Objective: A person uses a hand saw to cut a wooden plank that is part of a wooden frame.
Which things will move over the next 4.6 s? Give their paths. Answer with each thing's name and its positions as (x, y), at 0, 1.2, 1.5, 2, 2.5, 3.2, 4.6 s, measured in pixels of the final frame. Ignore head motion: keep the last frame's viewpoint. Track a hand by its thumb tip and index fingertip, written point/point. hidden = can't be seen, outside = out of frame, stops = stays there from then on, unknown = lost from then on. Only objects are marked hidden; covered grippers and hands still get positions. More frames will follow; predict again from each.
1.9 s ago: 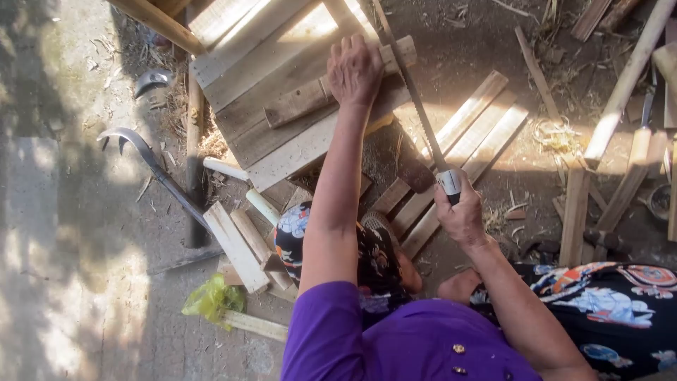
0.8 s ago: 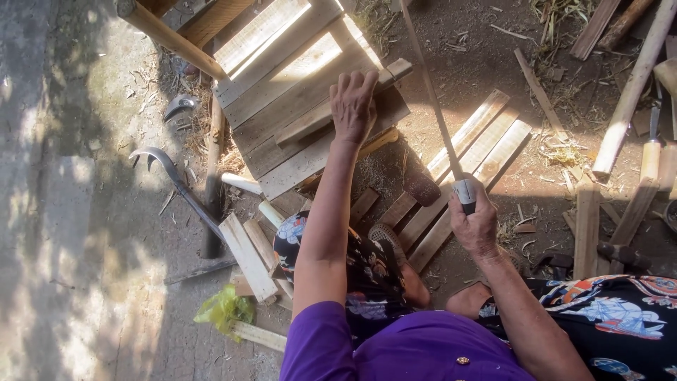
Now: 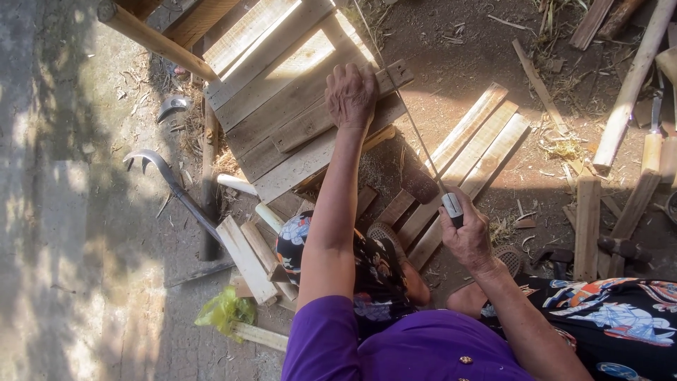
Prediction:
hand saw with black and white handle: (410, 121) (419, 140) (389, 78) (414, 123) (428, 161) (418, 142) (411, 128)
left hand: (368, 64)/(359, 82) (356, 67)/(360, 77) stops
right hand: (442, 208)/(447, 186) (451, 230)/(453, 205) (415, 151)/(418, 131) (445, 209)/(447, 189) (459, 262)/(464, 235) (448, 242)/(452, 216) (440, 221)/(444, 195)

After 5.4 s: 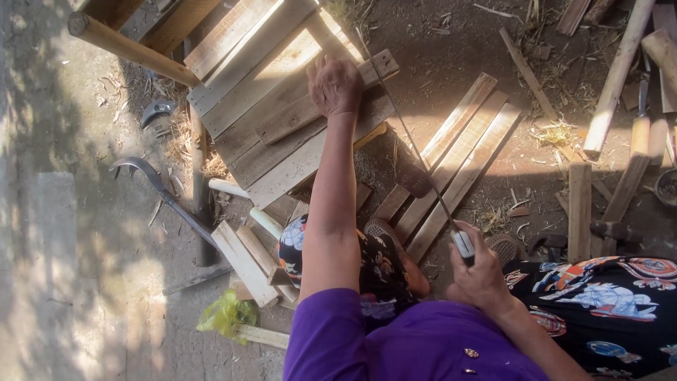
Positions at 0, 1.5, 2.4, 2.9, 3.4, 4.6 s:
hand saw with black and white handle: (417, 155) (425, 170) (395, 106) (426, 173) (394, 100) (427, 169)
right hand: (451, 248)/(456, 222) (460, 269)/(467, 238) (429, 193)/(433, 173) (459, 267)/(465, 236) (420, 189)/(424, 166) (465, 258)/(469, 228)

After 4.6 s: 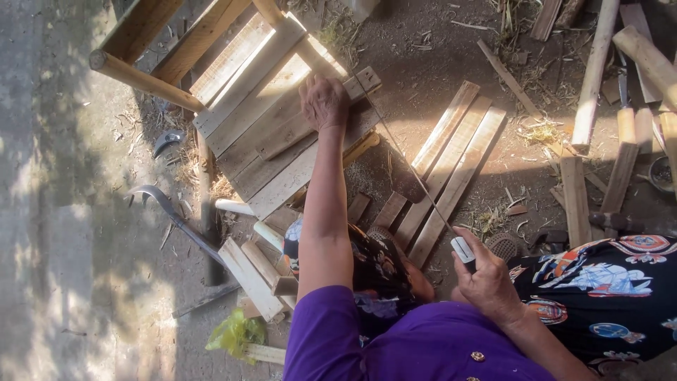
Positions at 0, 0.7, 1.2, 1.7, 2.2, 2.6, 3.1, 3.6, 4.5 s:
hand saw with black and white handle: (413, 175) (410, 162) (411, 163) (410, 164) (421, 153) (419, 153) (403, 144) (387, 114) (366, 90)
short wooden plank: (320, 114) (320, 117) (316, 122) (317, 124) (325, 134) (325, 131) (321, 116) (322, 115) (316, 118)
left hand: (328, 83)/(332, 90) (356, 105)/(336, 91) (353, 108)/(334, 92) (349, 110)/(335, 97) (355, 115)/(345, 109) (356, 123)/(345, 114) (354, 105)/(342, 86) (337, 79)/(332, 90) (332, 80)/(330, 91)
right hand: (457, 258)/(457, 228) (453, 244)/(454, 225) (454, 244)/(454, 224) (457, 244)/(456, 227) (459, 239)/(463, 221) (457, 239)/(461, 219) (443, 224)/(444, 204) (423, 193)/(428, 174) (401, 161)/(402, 145)

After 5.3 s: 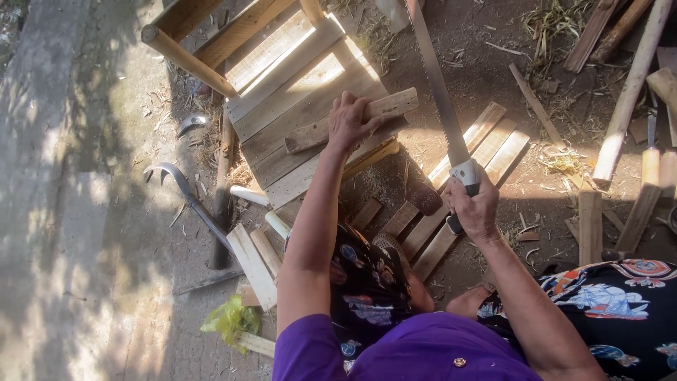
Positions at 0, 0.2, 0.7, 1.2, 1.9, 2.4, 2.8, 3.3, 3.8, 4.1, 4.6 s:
hand saw with black and white handle: (445, 114) (446, 112) (414, 113) (414, 131) (417, 140) (415, 133) (415, 136) (395, 95) (397, 109) (396, 101) (402, 113)
left hand: (379, 120)/(369, 101) (378, 124)/(372, 110) (389, 117)/(380, 93) (381, 93)/(365, 99) (374, 90)/(368, 98) (371, 84)/(364, 92) stops
right hand: (450, 175)/(451, 187) (450, 174)/(451, 185) (438, 192)/(445, 181) (439, 209)/(443, 192) (449, 219)/(451, 200) (447, 214)/(450, 194) (447, 218)/(450, 196) (422, 171)/(426, 151) (419, 180)/(422, 162) (412, 179)/(420, 157) (422, 191)/(426, 169)

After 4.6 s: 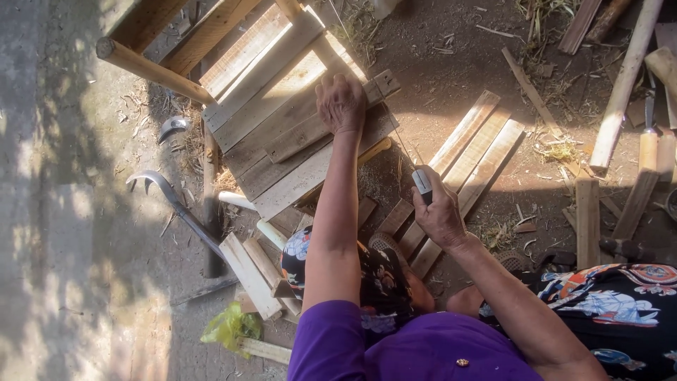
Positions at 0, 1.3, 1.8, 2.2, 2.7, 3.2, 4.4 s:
hand saw with black and white handle: (387, 110) (409, 145) (428, 176) (385, 99) (431, 182) (378, 90) (378, 84)
right hand: (413, 190)/(416, 167) (446, 232)/(447, 210) (468, 275)/(473, 245) (418, 178)/(418, 159) (469, 276)/(474, 248) (405, 165)/(412, 140) (407, 154)/(413, 132)

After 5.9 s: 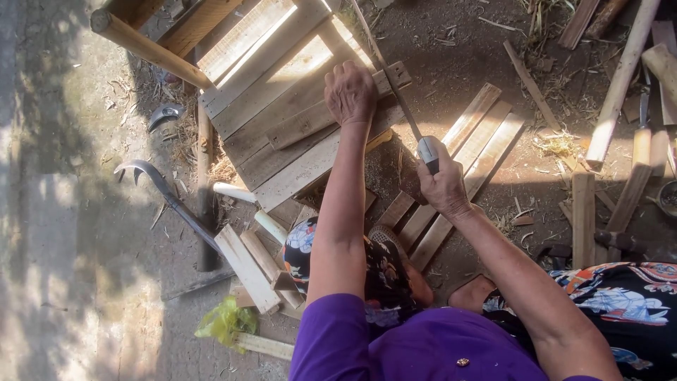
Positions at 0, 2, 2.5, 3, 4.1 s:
hand saw with black and white handle: (390, 80) (565, 60) (508, 59) (522, 89) (437, 151)
short wooden plank: (340, 105) (360, 106) (360, 106) (360, 106) (337, 120)
left hand: (357, 71)/(360, 80) (394, 343)/(392, 333) unknown
right hand: (419, 160)/(426, 137) (564, 158)/(567, 146) (518, 144)/(520, 135) (536, 171)/(538, 153) (469, 244)/(480, 217)

